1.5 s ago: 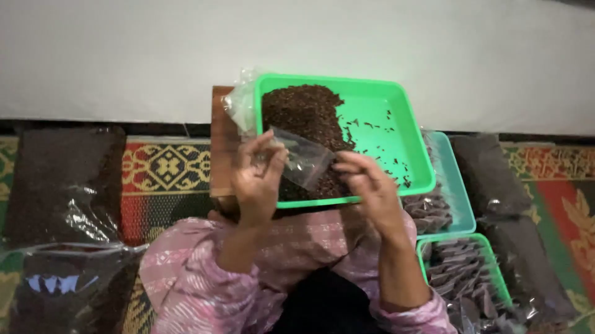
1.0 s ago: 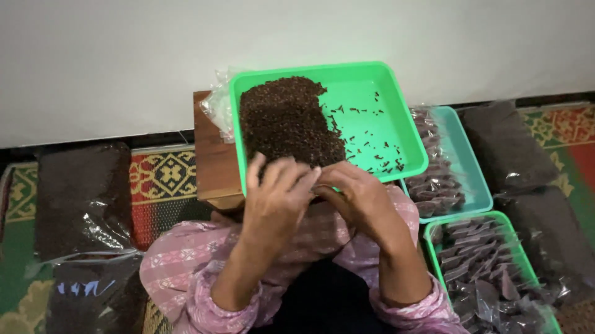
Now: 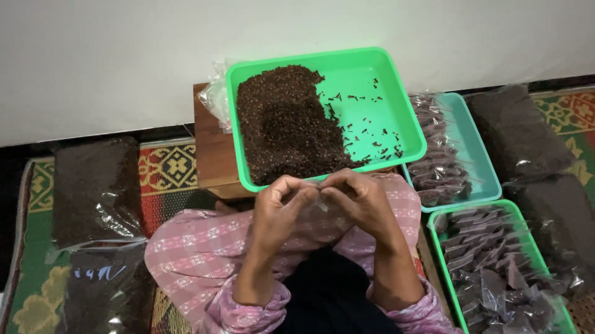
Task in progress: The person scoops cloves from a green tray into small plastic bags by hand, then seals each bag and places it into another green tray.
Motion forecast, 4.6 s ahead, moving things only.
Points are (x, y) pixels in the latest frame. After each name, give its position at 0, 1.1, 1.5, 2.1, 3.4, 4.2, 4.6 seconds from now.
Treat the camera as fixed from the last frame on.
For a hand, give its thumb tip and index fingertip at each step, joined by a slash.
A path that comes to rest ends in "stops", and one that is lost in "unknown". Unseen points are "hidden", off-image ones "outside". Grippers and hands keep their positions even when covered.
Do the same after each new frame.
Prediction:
small clear plastic zip bag: (317, 197) (314, 203) (320, 200) (312, 207) (299, 125) (320, 116) (327, 103)
left hand: (318, 193)/(315, 190) (318, 208)/(307, 191) (308, 195)/(307, 204) (325, 245)/(306, 172) (323, 125)/(302, 115) (338, 129)/(310, 111) (343, 111)/(319, 104)
right hand: (323, 195)/(324, 186) (317, 210)/(317, 201) (340, 189)/(342, 183) (342, 190)/(335, 191) (367, 100)/(352, 91) (345, 134)/(342, 117) (353, 96)/(349, 84)

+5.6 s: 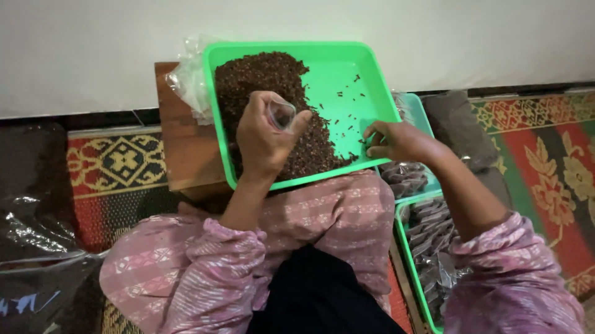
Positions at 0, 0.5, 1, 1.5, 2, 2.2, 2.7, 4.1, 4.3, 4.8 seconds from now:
small clear plastic zip bag: (281, 116) (279, 117) (285, 121) (298, 109) (305, 111) (305, 108) (284, 98) (291, 104) stops
left hand: (315, 115)/(282, 105) (305, 114)/(274, 106) (310, 115)/(280, 110) (327, 118)/(283, 100) (303, 104)/(291, 110) (311, 114)/(295, 104) (307, 108)/(279, 101) (312, 113)/(286, 100) stops
right hand: (372, 156)/(369, 138) (322, 125)/(317, 114) (312, 133)/(310, 122) (334, 104)/(331, 87) (316, 110)/(317, 95) (334, 94)/(318, 78) (339, 158)/(327, 136) (323, 85)/(319, 72) (308, 100)/(309, 91) (313, 136)/(313, 125)

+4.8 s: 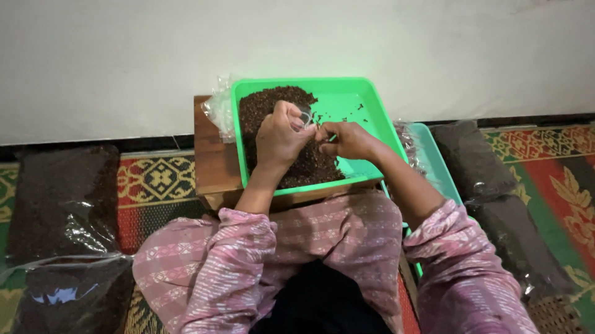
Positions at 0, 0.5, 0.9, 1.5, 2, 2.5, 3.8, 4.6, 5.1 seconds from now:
right hand: (323, 152)/(323, 142) (313, 117)/(309, 103) (344, 115)/(339, 104) (323, 143)/(319, 130) (328, 103)/(324, 94) (334, 106)/(328, 93) (325, 108)/(314, 97) (342, 154)/(337, 136) (308, 127)/(307, 116)

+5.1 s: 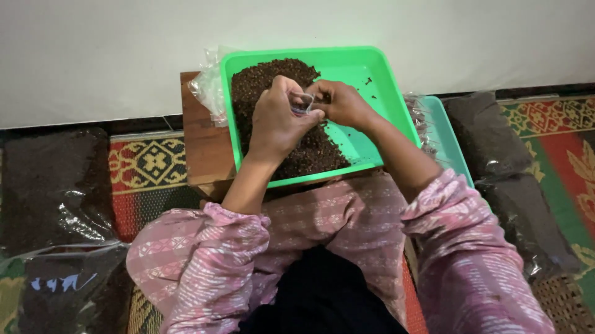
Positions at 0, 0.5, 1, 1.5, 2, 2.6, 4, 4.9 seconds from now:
left hand: (322, 117)/(299, 97) (321, 117)/(303, 94) (320, 126)/(300, 96) (319, 125)/(299, 85) (320, 124)/(300, 84) (319, 124)/(298, 80) (319, 129)/(299, 80) (319, 124)/(299, 82)
right hand: (308, 111)/(307, 99) (321, 100)/(310, 94) (372, 128)/(369, 110) (316, 104)/(314, 90) (335, 114)/(332, 106) (356, 112)/(355, 105) (334, 96)/(317, 78) (312, 116)/(312, 103)

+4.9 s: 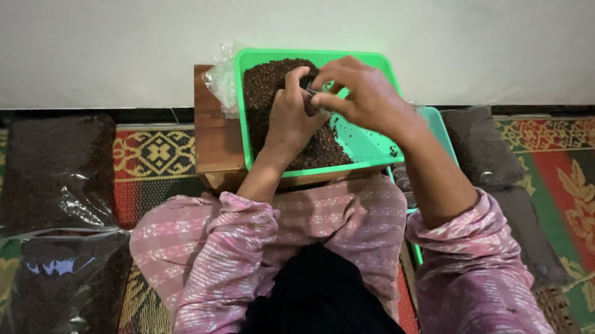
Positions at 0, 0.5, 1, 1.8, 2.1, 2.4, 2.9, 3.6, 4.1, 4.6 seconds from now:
small clear plastic zip bag: (311, 100) (321, 96) (321, 95) (325, 109) (324, 107) (320, 120) (377, 136) (446, 199) (426, 196) (415, 196)
left hand: (324, 113)/(307, 70) (329, 126)/(305, 78) (328, 123)/(329, 109) (328, 120)/(331, 98) (333, 117)/(333, 94) (329, 116)/(329, 106) (312, 141)/(314, 129) (300, 139)/(311, 137) stops
right hand: (318, 104)/(320, 90) (341, 83)/(341, 81) (345, 101)/(347, 97) (345, 100)/(340, 96) (345, 107)/(337, 88) (331, 114)/(331, 95) (404, 127)/(396, 121) (460, 199)/(463, 200) (441, 195)/(440, 196) (432, 198)/(430, 194)

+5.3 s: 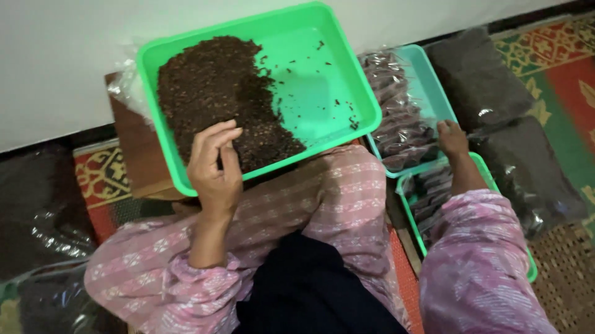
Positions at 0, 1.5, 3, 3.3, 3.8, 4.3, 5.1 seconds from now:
left hand: (226, 139)/(242, 133) (210, 140)/(212, 125) (216, 126)/(220, 116) (135, 142)/(134, 132) (133, 112)/(127, 116) (135, 114)/(128, 120) (143, 115)/(138, 120)
right hand: (438, 121)/(445, 120) (267, 141)/(251, 129) (268, 135)/(252, 123) (265, 135)/(251, 125) (262, 139)/(248, 126) (255, 143)/(241, 132) (253, 138)/(241, 134)

